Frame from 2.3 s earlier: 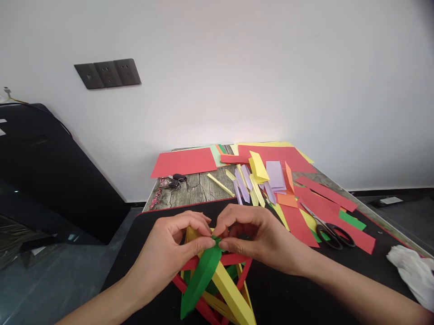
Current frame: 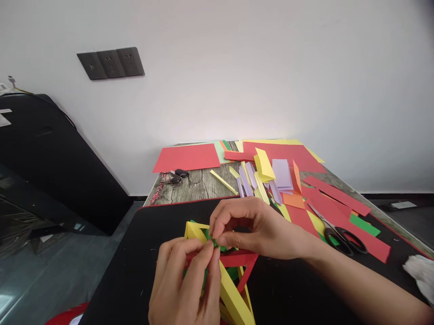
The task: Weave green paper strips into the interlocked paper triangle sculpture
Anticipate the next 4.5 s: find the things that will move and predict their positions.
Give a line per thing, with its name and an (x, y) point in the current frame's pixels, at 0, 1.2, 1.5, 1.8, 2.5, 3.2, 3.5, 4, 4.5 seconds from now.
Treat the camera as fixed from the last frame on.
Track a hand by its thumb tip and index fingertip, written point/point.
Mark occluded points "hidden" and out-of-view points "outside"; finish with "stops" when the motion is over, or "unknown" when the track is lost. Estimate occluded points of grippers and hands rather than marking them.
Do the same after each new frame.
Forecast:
interlocked paper triangle sculpture: (226, 274) (227, 273) (219, 274) (211, 274) (207, 262) (207, 265) (210, 270) (219, 254) (213, 247)
folded green paper strip: (206, 273) (203, 274) (200, 277) (199, 276) (200, 271) (200, 275) (200, 275) (205, 248) (201, 237)
left hand: (208, 254)/(218, 254) (210, 251)/(218, 257) (194, 239)/(212, 235) (213, 227)/(220, 241) (219, 230)/(217, 241) (199, 230)/(203, 214) (162, 301)/(161, 236) (184, 236)/(192, 223) (184, 233)/(180, 213)
right hand: (215, 242)/(219, 246) (220, 250)/(211, 236) (227, 250)/(232, 244) (224, 244)/(227, 253) (220, 239)/(221, 249) (225, 241)/(223, 236) (272, 310)/(239, 222) (250, 270)/(242, 245) (249, 297)/(249, 219)

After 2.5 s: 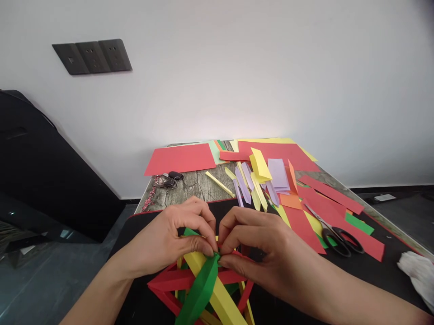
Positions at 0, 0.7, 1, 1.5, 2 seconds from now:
interlocked paper triangle sculpture: (207, 284) (207, 289) (210, 287) (219, 267) (213, 262)
folded green paper strip: (199, 291) (199, 296) (199, 296) (204, 262) (199, 252)
left hand: (220, 246)/(218, 259) (197, 249)/(200, 228) outside/(154, 250) (180, 252)/(188, 234) (180, 248)/(175, 225)
right hand: (221, 256)/(223, 269) (227, 259)/(224, 254) outside/(239, 229) (252, 281)/(242, 254) (254, 318)/(250, 228)

